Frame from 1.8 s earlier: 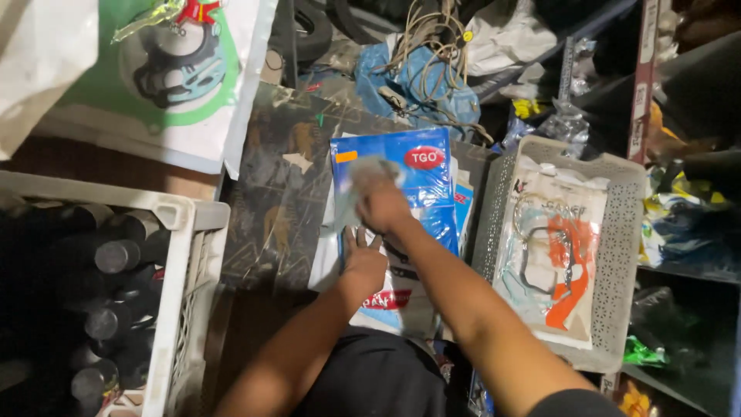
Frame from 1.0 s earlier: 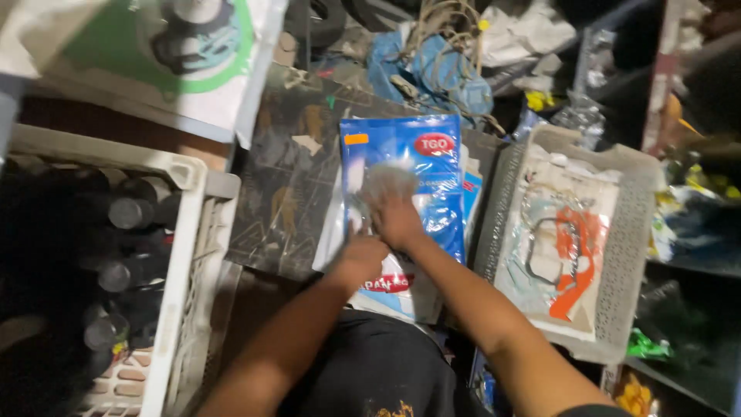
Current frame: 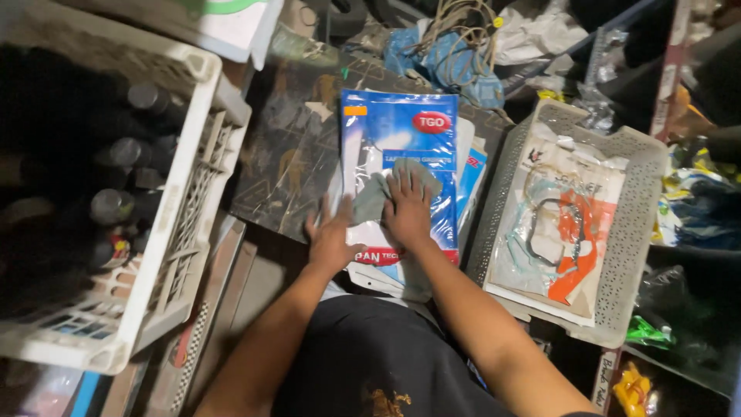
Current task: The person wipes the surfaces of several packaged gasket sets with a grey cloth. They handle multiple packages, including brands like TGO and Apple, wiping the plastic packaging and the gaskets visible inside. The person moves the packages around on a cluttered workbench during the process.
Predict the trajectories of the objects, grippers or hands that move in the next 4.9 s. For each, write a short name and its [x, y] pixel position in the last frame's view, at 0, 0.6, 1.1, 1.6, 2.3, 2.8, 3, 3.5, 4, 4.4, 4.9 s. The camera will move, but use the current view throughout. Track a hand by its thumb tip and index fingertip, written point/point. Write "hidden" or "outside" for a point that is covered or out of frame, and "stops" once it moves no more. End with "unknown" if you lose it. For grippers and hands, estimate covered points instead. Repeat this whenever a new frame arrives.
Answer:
grey cloth: [394, 188] [410, 213] [370, 193] [369, 192] [373, 208] [366, 213] [374, 226] [410, 226] [439, 238] [398, 252] [393, 242]
blue TGO Takasago gasket package: [399, 180] [431, 179] [423, 177] [424, 165] [420, 168] [428, 178] [426, 177] [425, 168] [415, 172] [409, 173] [410, 179]
left hand: [367, 250]/[350, 200] [363, 228]/[360, 213] [357, 230]/[345, 184] [350, 196]/[348, 155] [351, 219]/[354, 163] [367, 213]/[368, 194] [373, 219]/[368, 199] [379, 230]/[370, 194] [374, 222]/[361, 200] [370, 225]/[361, 212] [361, 219]/[358, 211]
right hand: [387, 204]/[388, 177] [394, 238]/[400, 212] [370, 220]/[357, 186] [367, 227]/[352, 189] [368, 245]/[358, 214] [377, 219]/[375, 201] [387, 254]/[378, 234] [366, 267]/[379, 231] [384, 278]/[405, 244] [391, 278]/[381, 264] [404, 248]/[395, 236]

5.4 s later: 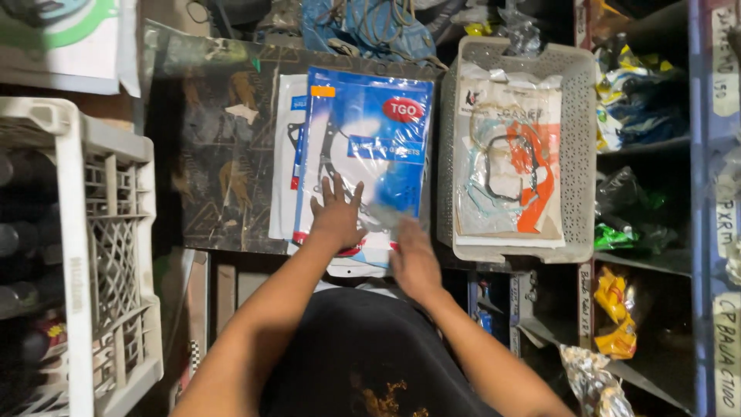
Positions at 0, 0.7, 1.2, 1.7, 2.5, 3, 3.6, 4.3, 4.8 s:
grey cloth: [391, 219] [399, 165] [409, 110] [340, 69] [416, 168] [415, 192] [384, 250] [397, 177] [363, 184]
blue TGO Takasago gasket package: [365, 162] [358, 162] [360, 161] [365, 164] [363, 162] [362, 167] [373, 150] [357, 168] [365, 181]
left hand: [364, 230]/[360, 185] [350, 216]/[355, 189] [347, 204]/[360, 190] [347, 204]/[360, 193] [352, 207]/[361, 192] [355, 235]/[343, 201] [377, 179]/[349, 166] [300, 138]/[304, 145] [318, 176]/[315, 163]
right hand: [390, 253]/[402, 222] [385, 187]/[403, 168] [384, 130]/[410, 119] [335, 98]/[346, 78] [398, 195]/[412, 175] [400, 210]/[422, 188] [388, 270]/[387, 239] [402, 197]/[398, 165] [362, 199]/[365, 172]

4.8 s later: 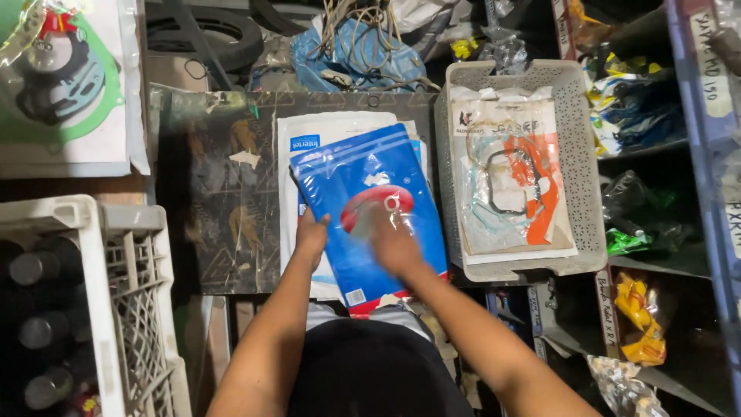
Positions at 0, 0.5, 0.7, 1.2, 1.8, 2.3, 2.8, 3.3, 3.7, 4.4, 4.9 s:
grey cloth: [370, 220] [337, 180] [391, 152] [382, 183] [354, 243] [377, 243] [412, 230] [500, 274] [542, 251] [593, 223] [467, 187]
blue TGO Takasago gasket package: [373, 217] [375, 216] [375, 220] [365, 208] [356, 190] [351, 197] [342, 174] [478, 158] [539, 163] [512, 170] [514, 178]
left hand: [328, 216]/[324, 203] [329, 214]/[328, 203] [333, 212]/[329, 199] [326, 191]/[315, 189] [309, 189]/[304, 179] [313, 216]/[311, 213] [303, 182]/[304, 190] [500, 211]/[483, 171] [470, 218]/[454, 191] [467, 222]/[456, 203] [383, 219]/[379, 209]
right hand: [371, 235]/[372, 209] [340, 193]/[339, 172] [386, 159]/[401, 139] [383, 186]/[379, 170] [364, 261]/[359, 239] [381, 266]/[378, 238] [416, 252]/[417, 231] [489, 265]/[506, 246] [581, 259]/[598, 244] [552, 228]/[582, 208] [476, 203]/[484, 182]

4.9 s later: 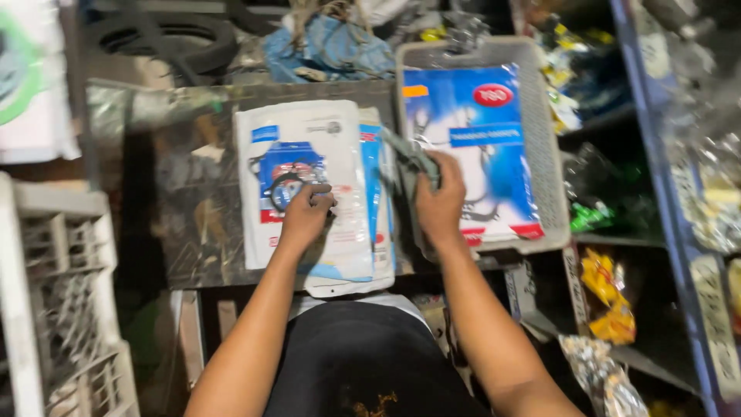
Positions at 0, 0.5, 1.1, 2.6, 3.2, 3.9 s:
grey cloth: [410, 162] [309, 199] [317, 201] [363, 178] [301, 167] [298, 197]
black cylinder head gasket: [292, 190] hidden hidden [295, 174] [285, 173] [315, 172]
left hand: [334, 200]/[333, 191] [309, 212]/[283, 168] [317, 222]/[294, 176] [231, 135]/[310, 130] [236, 127]/[307, 139] [269, 146]/[320, 148]
right hand: [422, 179]/[425, 156] [323, 233]/[318, 206] [337, 225]/[325, 213] [382, 170]/[381, 158] [314, 182]/[316, 170] [292, 181]/[308, 198]

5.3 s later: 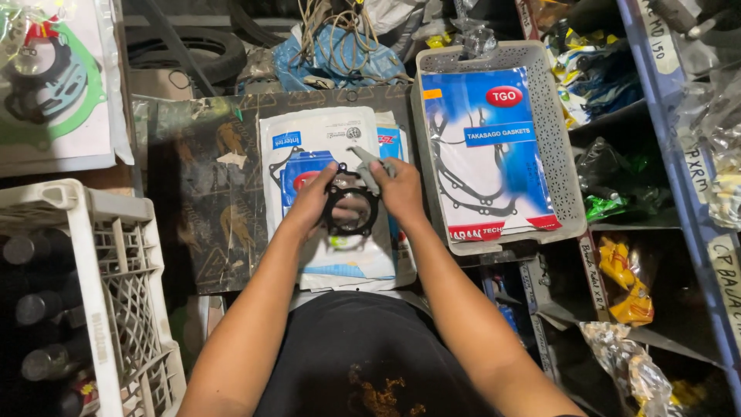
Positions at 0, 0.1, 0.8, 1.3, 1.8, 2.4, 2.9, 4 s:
grey cloth: [370, 166] [372, 167] [417, 190] [394, 212] [381, 192] [307, 186] [313, 183] [489, 221]
black cylinder head gasket: [351, 207] [356, 208] [378, 212] [359, 206] [353, 218] [323, 193] [329, 196] [446, 189]
silver-grey cylinder base gasket: hidden hidden [391, 248] hidden hidden hidden hidden [391, 203]
left hand: [333, 163]/[341, 176] [337, 167]/[342, 175] [376, 180]/[384, 183] [347, 188]/[369, 190] [308, 187]/[367, 165] [275, 147]/[345, 135] [284, 150]/[348, 137] [439, 137]/[479, 124]
right hand: [368, 164]/[372, 175] [375, 161]/[376, 176] [434, 171]/[425, 185] [392, 212]/[389, 197] [383, 198]/[381, 191] [307, 202]/[305, 193] [324, 195]/[321, 191] [488, 205]/[481, 201]

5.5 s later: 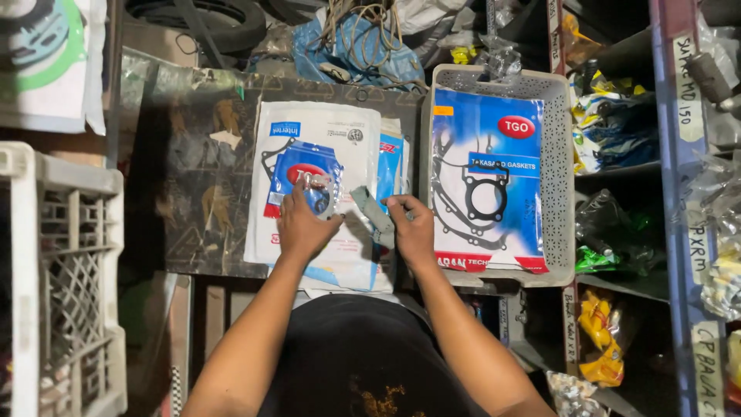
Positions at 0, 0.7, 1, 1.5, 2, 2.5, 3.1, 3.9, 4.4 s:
grey cloth: [375, 217] [356, 196] [330, 191] [354, 235] [447, 205] [447, 243] [429, 242] [326, 212] [329, 209]
silver-grey cylinder base gasket: [317, 197] [303, 182] [316, 177] [355, 173] [405, 175] [429, 181] [403, 195] [274, 169] [278, 154]
left hand: [338, 216]/[303, 178] [272, 178]/[317, 150] [311, 174]/[324, 154] [324, 150]/[347, 139] [372, 159]/[387, 138] [389, 166]/[411, 143] [368, 176]/[390, 160] [255, 146]/[299, 123] [238, 134]/[315, 119]
right hand: [388, 199]/[383, 200] [371, 183]/[370, 172] [320, 205]/[318, 187] [362, 244]/[350, 197] [462, 214]/[493, 171] [463, 232]/[460, 212] [428, 216]/[424, 208] [306, 212]/[308, 207] [332, 188]/[334, 183]

